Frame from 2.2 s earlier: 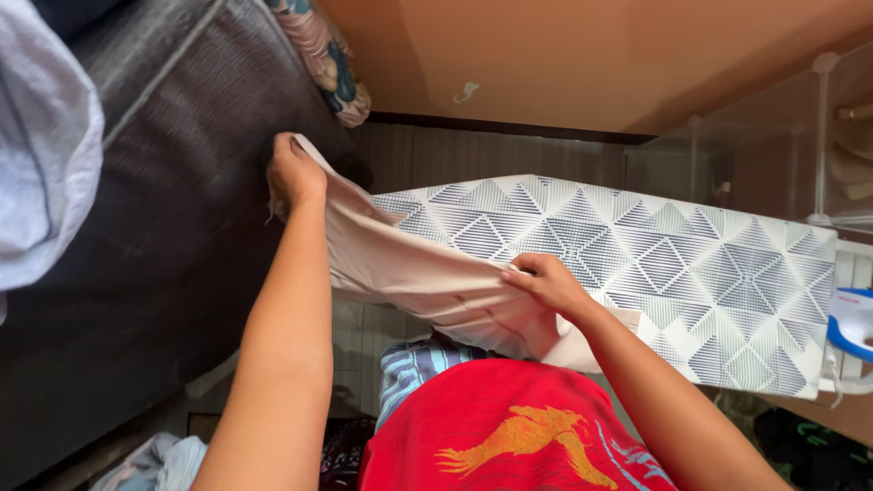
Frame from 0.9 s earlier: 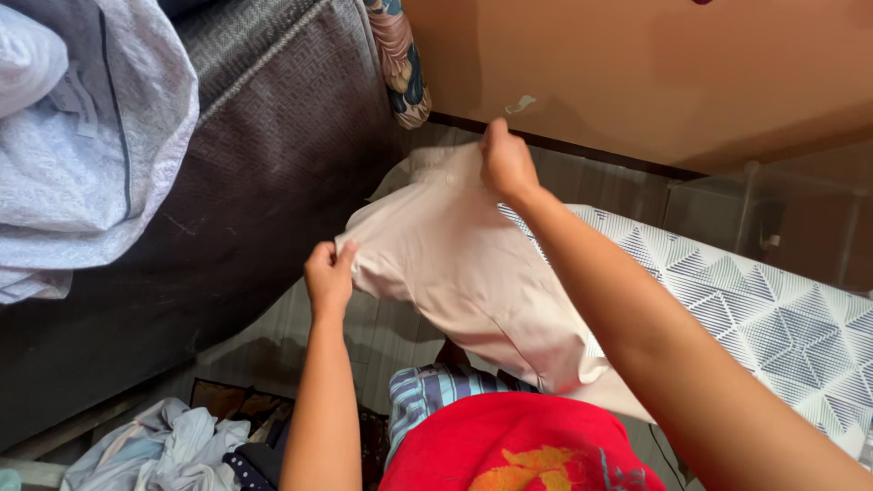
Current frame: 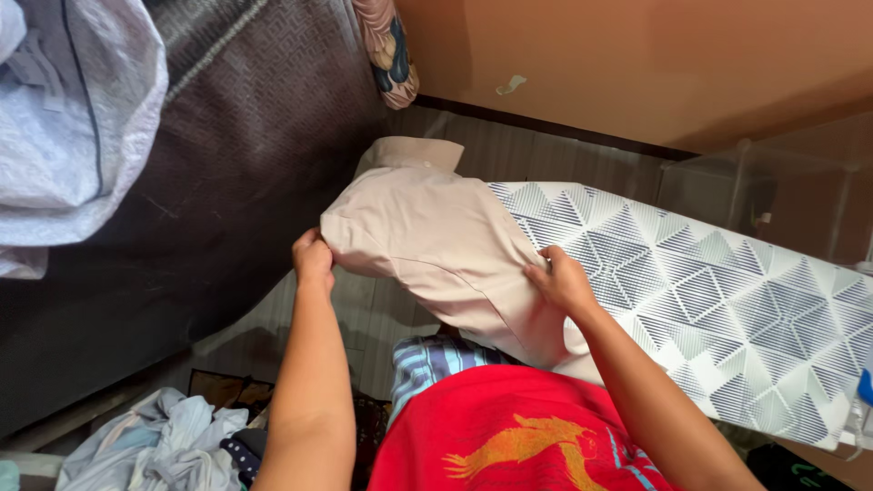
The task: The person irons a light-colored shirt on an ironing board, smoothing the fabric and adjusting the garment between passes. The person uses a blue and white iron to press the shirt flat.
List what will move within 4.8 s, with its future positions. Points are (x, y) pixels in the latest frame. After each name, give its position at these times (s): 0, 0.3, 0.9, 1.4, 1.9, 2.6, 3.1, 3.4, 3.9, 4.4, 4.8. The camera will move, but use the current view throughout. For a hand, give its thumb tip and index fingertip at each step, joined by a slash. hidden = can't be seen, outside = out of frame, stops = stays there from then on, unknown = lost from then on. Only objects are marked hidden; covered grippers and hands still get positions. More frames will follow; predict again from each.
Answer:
beige collared shirt: (450, 245) (446, 254) (457, 260) (443, 251) (481, 258) (526, 284) (536, 300) (526, 298) stops
blue and white iron: (865, 393) (865, 393) (865, 393) (865, 393) (865, 393) (865, 393) (865, 393) (865, 393) (828, 392) (846, 304) (603, 251)
left hand: (326, 230)/(332, 223) (314, 245)/(320, 238) (367, 265)/(327, 257) (504, 315)/(500, 266) (557, 335)/(560, 282) (584, 305)/(584, 296) (634, 342)/(648, 327) (738, 387)/(744, 369) (779, 391)/(784, 374) (682, 308)/(682, 291) (490, 253)/(489, 239)
right hand: (525, 268)/(542, 254) (528, 267)/(547, 264) (558, 337)/(553, 286) (575, 322)/(579, 319) (607, 337)/(611, 325) (667, 382)/(679, 394) (757, 371)/(756, 375) (844, 405)/(841, 422) (846, 410)/(861, 435) outside (664, 275)/(678, 254)

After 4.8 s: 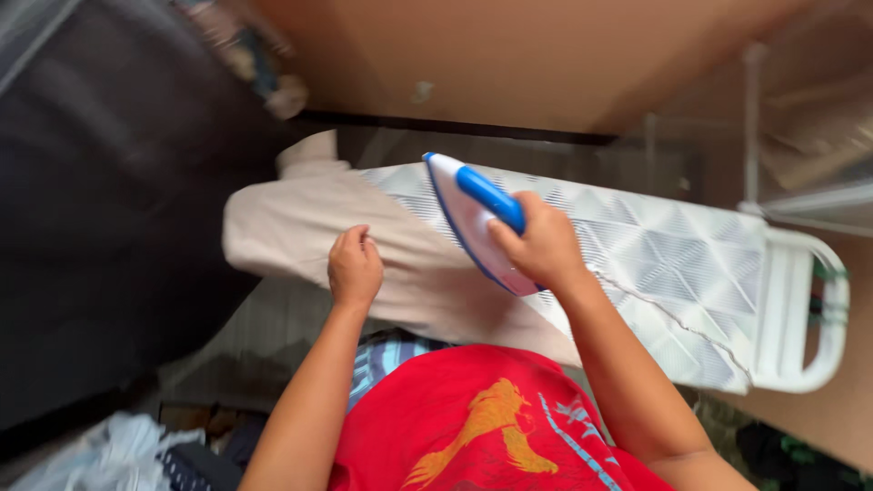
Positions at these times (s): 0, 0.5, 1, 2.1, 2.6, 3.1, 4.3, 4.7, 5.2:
beige collared shirt: (389, 252) (324, 256) (320, 252) (340, 218) (315, 227) (312, 216) (345, 285) (325, 278) (334, 285)
blue and white iron: (480, 218) (384, 250) (394, 267) (337, 257) (345, 261) (327, 249) (322, 252) (378, 248) (351, 251)
left hand: (368, 240)/(366, 228) (275, 270)/(232, 277) (277, 281)/(277, 289) (256, 276)/(262, 283) (251, 280)/(258, 284) stops
right hand: (494, 222)/(510, 201) (363, 249)/(365, 223) (373, 276)/(369, 248) (302, 270)/(297, 242) (310, 282)/(295, 253) (292, 266)/(278, 240) (292, 268)/(273, 246) (344, 260)/(330, 235) (319, 269)/(302, 244)

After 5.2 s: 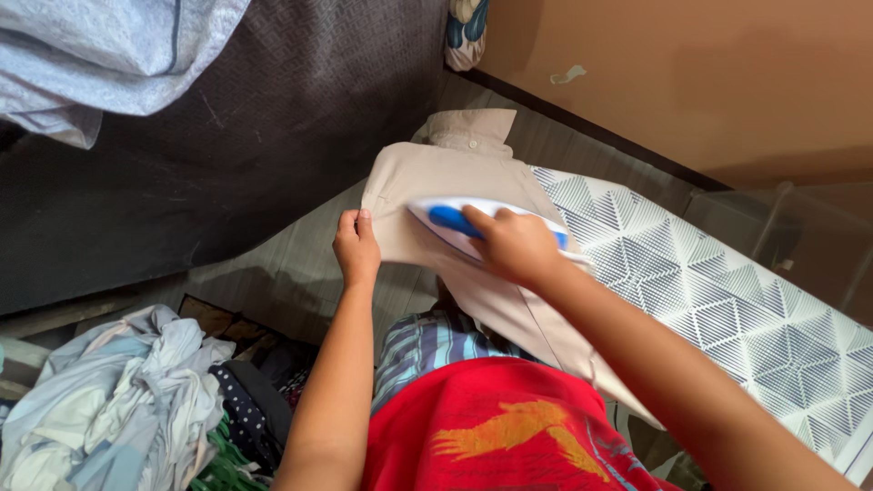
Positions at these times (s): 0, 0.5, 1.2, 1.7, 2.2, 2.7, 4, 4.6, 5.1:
beige collared shirt: (464, 259) (452, 241) (457, 245) (463, 223) (472, 258) (478, 271) (478, 262) (484, 275) (482, 277)
blue and white iron: (475, 226) (457, 176) (429, 180) (501, 184) (433, 195) (436, 209) (507, 223) (501, 234) (500, 239)
left hand: (364, 212)/(366, 218) (364, 213)/(363, 222) (362, 216)/(364, 220) (360, 214)/(362, 218) (359, 214)/(360, 219) (357, 214)/(360, 220) (410, 259)/(386, 268) (460, 313)/(455, 314) (469, 314)/(456, 302)
right hand: (471, 243)/(465, 210) (452, 184)/(454, 151) (420, 197)/(415, 164) (505, 192)/(510, 161) (428, 213)/(421, 183) (434, 227)/(425, 194) (508, 234)/(509, 201) (498, 249)/(495, 214) (494, 250)/(493, 216)

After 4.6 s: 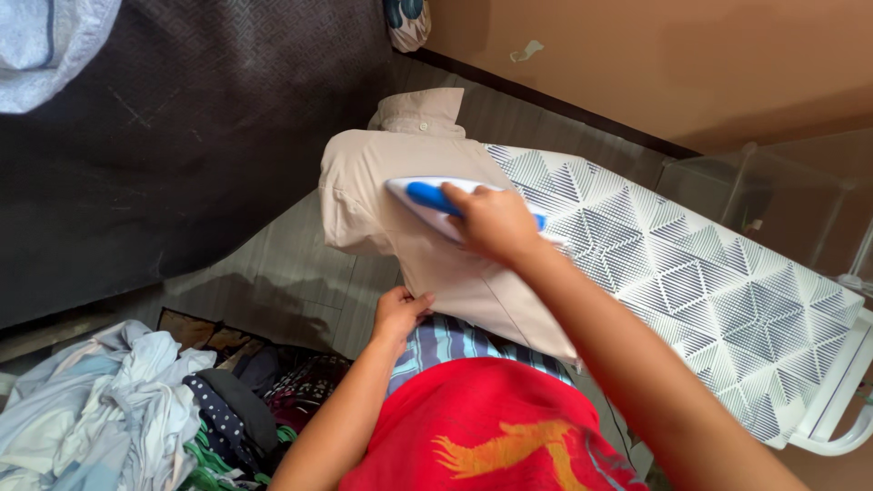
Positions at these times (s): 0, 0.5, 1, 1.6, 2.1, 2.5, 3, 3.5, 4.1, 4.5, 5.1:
beige collared shirt: (443, 252) (442, 255) (488, 210) (475, 210) (471, 215) (471, 215) (422, 239) (421, 214) (439, 220) (450, 173) (443, 201)
blue and white iron: (450, 207) (450, 213) (652, 198) (710, 270) (581, 204) (447, 217) (408, 179) (447, 180) (486, 185) (474, 209) (523, 223)
left hand: (431, 296)/(426, 297) (438, 295)/(425, 285) (539, 285)/(544, 268) (579, 297)/(583, 291) (436, 223)/(429, 199) (366, 217)/(356, 234) (385, 231)/(382, 233) (385, 230)/(382, 232) (385, 226)/(381, 228) (387, 225)/(382, 227) (394, 225)/(391, 235)
right hand: (449, 223)/(443, 188) (446, 225)/(440, 191) (666, 199)/(688, 159) (723, 274)/(746, 248) (591, 201)/(601, 167) (457, 229)/(456, 192) (407, 193)/(406, 157) (450, 192)/(451, 158) (485, 197)/(483, 162) (473, 228)/(466, 195) (522, 235)/(527, 201)

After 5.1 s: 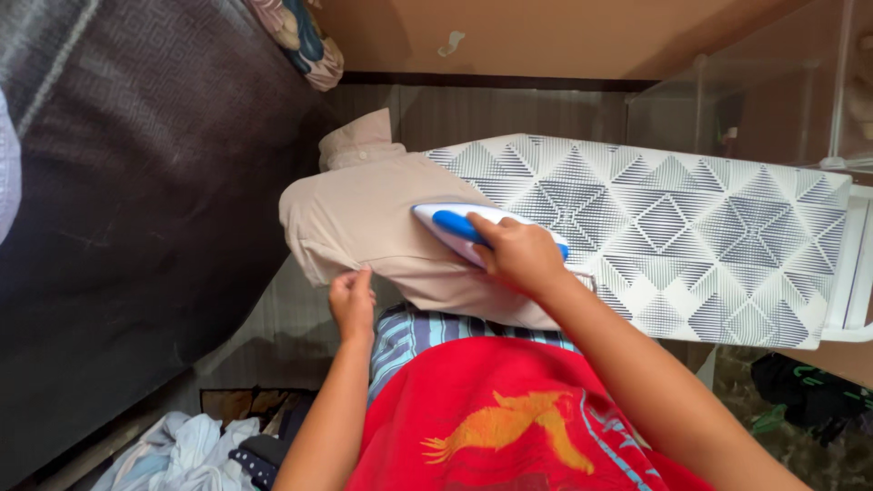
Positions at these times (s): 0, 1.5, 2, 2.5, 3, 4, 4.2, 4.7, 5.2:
beige collared shirt: (402, 232) (424, 221) (415, 232) (408, 262) (409, 274) (438, 247) stops
blue and white iron: (477, 236) (521, 222) (434, 179) (354, 214) (351, 225) (534, 225) (606, 245) (774, 253) (872, 298)
left hand: (367, 266)/(368, 275) (423, 255)/(409, 268) (385, 236)/(372, 230) (290, 248)/(282, 242) (284, 251)/(289, 255) (403, 160)/(391, 140) (457, 156)/(445, 121) (568, 207)/(554, 177) (678, 261)/(666, 241)
right hand: (480, 248)/(474, 215) (530, 233)/(533, 201) (430, 194)/(431, 167) (349, 230)/(332, 199) (347, 241)/(327, 214) (540, 231)/(548, 198) (623, 256)/(649, 225) (767, 280)/(789, 281) (854, 319)/outside

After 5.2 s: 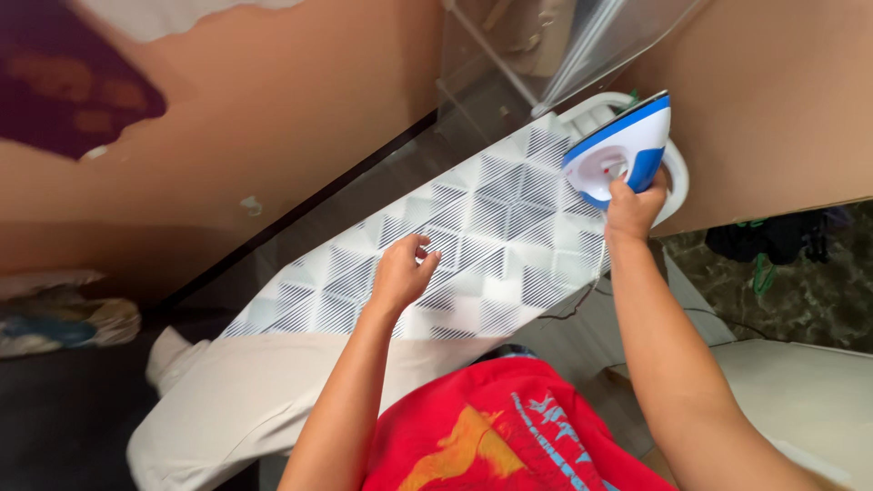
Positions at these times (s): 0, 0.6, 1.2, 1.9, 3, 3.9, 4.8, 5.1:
beige collared shirt: (286, 382) (286, 382) (286, 382) (286, 382) (283, 372) outside outside outside
blue and white iron: (621, 153) (639, 156) (619, 157) (610, 137) (610, 137) (610, 137) hidden hidden
left hand: (437, 256)/(425, 244) (506, 247)/(497, 235) (499, 247)/(492, 238) (425, 251)/(410, 238) (217, 321)/(205, 343) outside outside outside
right hand: (617, 182)/(629, 171) (632, 179)/(647, 167) (609, 177)/(638, 170) (571, 191)/(595, 191) (312, 292)/(315, 286) (277, 349)/(275, 338) (263, 477)/(251, 477) outside

